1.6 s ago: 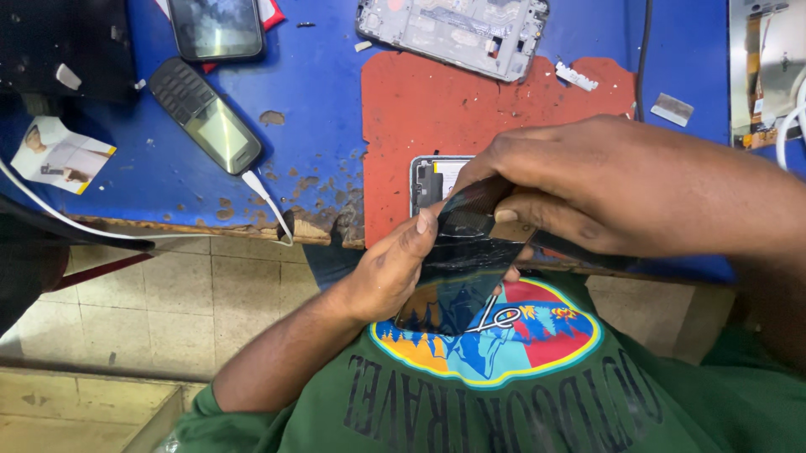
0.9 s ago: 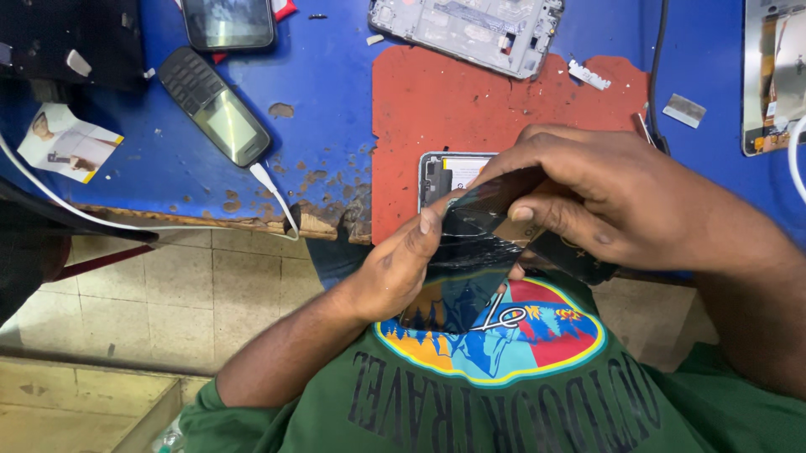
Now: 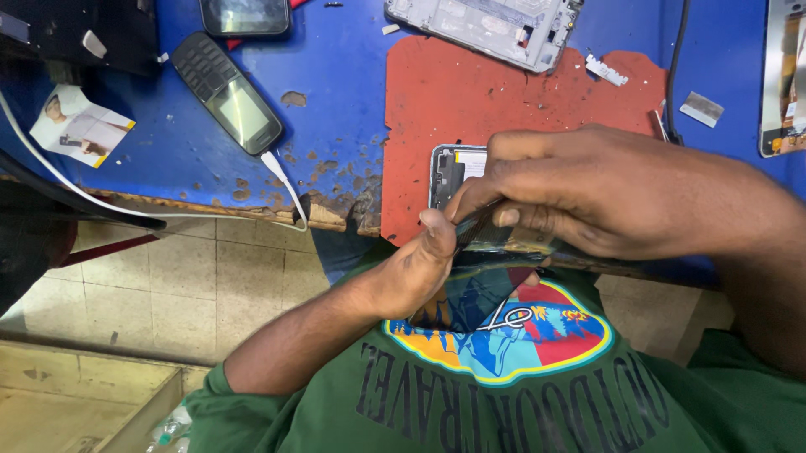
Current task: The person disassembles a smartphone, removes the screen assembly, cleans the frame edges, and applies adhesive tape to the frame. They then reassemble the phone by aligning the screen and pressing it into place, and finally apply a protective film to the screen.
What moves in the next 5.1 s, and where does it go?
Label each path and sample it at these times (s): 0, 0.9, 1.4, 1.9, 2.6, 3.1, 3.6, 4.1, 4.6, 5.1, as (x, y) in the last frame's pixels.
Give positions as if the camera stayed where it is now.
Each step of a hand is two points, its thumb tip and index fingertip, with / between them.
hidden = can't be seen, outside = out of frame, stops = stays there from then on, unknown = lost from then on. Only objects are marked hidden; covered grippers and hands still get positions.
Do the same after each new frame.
black smartphone screen assembly: (489, 260) (493, 250) (496, 257) (495, 245) (498, 253) (499, 239) (498, 241) (496, 256) (499, 260) (500, 263)
black and orange ESD Pro card: (542, 234) (562, 219) (566, 219) (564, 214) (566, 222) (567, 216) (562, 221) (559, 230) (559, 231) (556, 246)
cracked glass screen protector: (489, 259) (495, 249) (499, 254) (498, 243) (500, 250) (501, 236) (501, 239) (498, 256) (502, 260) (503, 263)
left hand: (431, 217)/(520, 181) (436, 234)/(515, 230) (452, 223)/(511, 221) (448, 214)/(514, 213) (463, 220)/(522, 229) (448, 208)/(518, 204) (451, 213)/(525, 236) (446, 203)/(526, 210) (473, 210)/(525, 200) (469, 201)/(535, 217)
right hand: (507, 233)/(460, 211) (571, 257)/(552, 147) (577, 259)/(544, 152) (568, 258)/(550, 141) (574, 272)/(524, 153) (566, 264)/(554, 129) (560, 271)/(547, 133) (568, 181)/(564, 156) (530, 210)/(521, 193) (508, 222)/(503, 208)

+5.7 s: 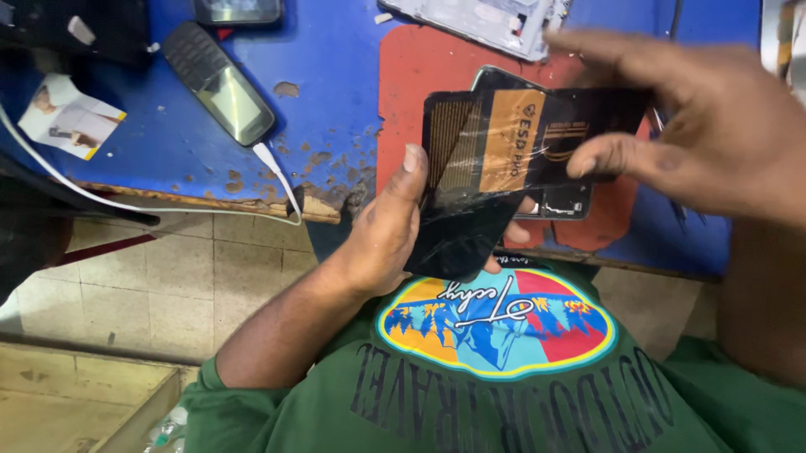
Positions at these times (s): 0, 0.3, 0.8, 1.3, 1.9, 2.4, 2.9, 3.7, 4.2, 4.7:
black smartphone screen assembly: (472, 180) (482, 174) (469, 161) (469, 161) (470, 151) (469, 149) (470, 143) (460, 135) (443, 128) (428, 128)
black and orange ESD Pro card: (531, 141) (533, 149) (535, 147) (530, 154) (522, 166) (521, 164) (523, 161) (527, 163) stops
cracked glass screen protector: (472, 180) (482, 174) (469, 161) (469, 161) (470, 151) (469, 149) (470, 143) (460, 135) (443, 128) (428, 128)
left hand: (412, 146)/(512, 165) (407, 142)/(503, 168) (394, 144)/(477, 119) (404, 156)/(455, 110) (395, 149)/(441, 101) (390, 142)/(439, 98) (388, 141)/(438, 93) (380, 135)/(422, 92) (362, 147)/(389, 98) (352, 147)/(395, 101)
right hand: (557, 170)/(536, 67) (560, 183)/(546, 86) (539, 198)/(543, 114) (535, 205)/(529, 177) (521, 218)/(515, 190) (517, 220)/(517, 188) (512, 221)/(515, 186) (506, 224)/(511, 184) (505, 219)/(520, 154) (500, 224)/(519, 158)

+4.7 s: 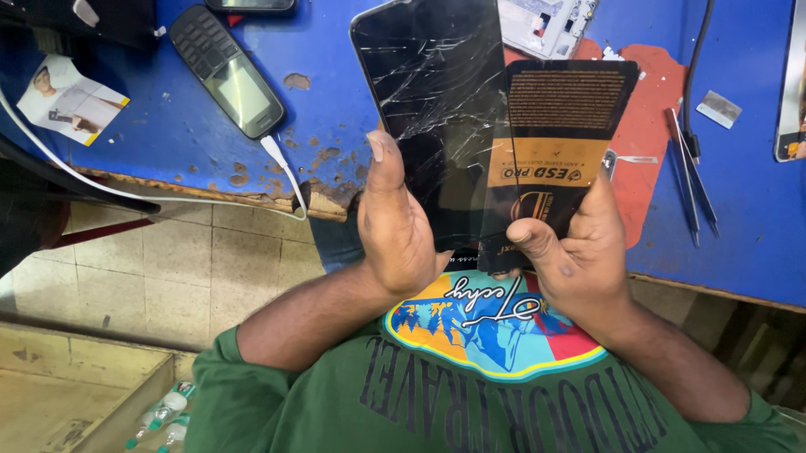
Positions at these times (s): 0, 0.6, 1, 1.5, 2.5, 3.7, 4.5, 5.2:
black smartphone screen assembly: (447, 126) (438, 117) (438, 115) (436, 112) (430, 109) (433, 140) (455, 178) (455, 185)
black and orange ESD Pro card: (549, 166) (536, 168) (537, 169) (531, 179) (522, 188) (572, 184) (577, 180) (548, 192)
cracked glass screen protector: (447, 126) (438, 117) (438, 115) (436, 112) (430, 109) (436, 140) (458, 178) (458, 185)
left hand: (371, 142)/(415, 97) (387, 169)/(389, 116) (391, 170)/(390, 119) (406, 179)/(384, 133) (366, 129)/(454, 93) (469, 240)/(419, 48) (497, 250)/(447, 100) (495, 259)/(442, 117)
right hand: (515, 228)/(537, 162) (495, 237)/(527, 165) (491, 238)/(528, 169) (489, 245)/(527, 170) (486, 256)/(521, 171) (529, 255)/(550, 149) (532, 251)/(572, 129) (520, 260)/(585, 114)

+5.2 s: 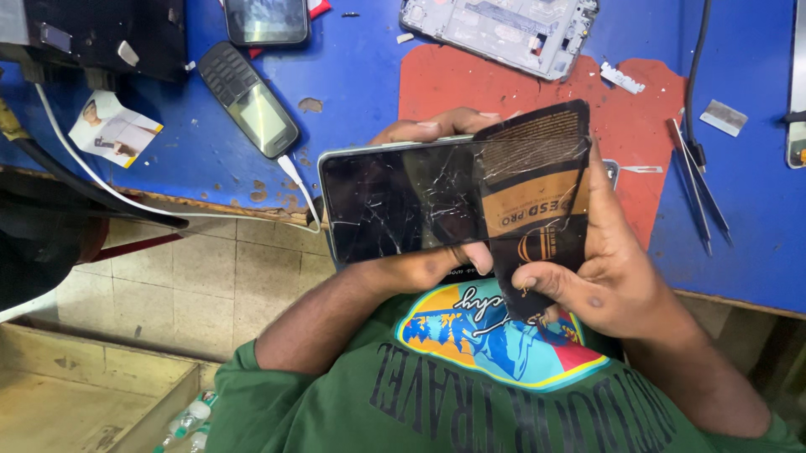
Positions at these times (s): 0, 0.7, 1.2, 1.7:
black smartphone screen assembly: (451, 201) (455, 191) (468, 198) (475, 234)
black and orange ESD Pro card: (536, 206) (548, 181) (672, 173) outside
cracked glass screen protector: (453, 201) (473, 184) hidden hidden
left hand: (491, 271)/(436, 139) (472, 271)/(431, 132) (458, 292)/(453, 110) (352, 206)/(534, 157)
right hand: (522, 271)/(582, 129) (549, 240)/(600, 134) unknown

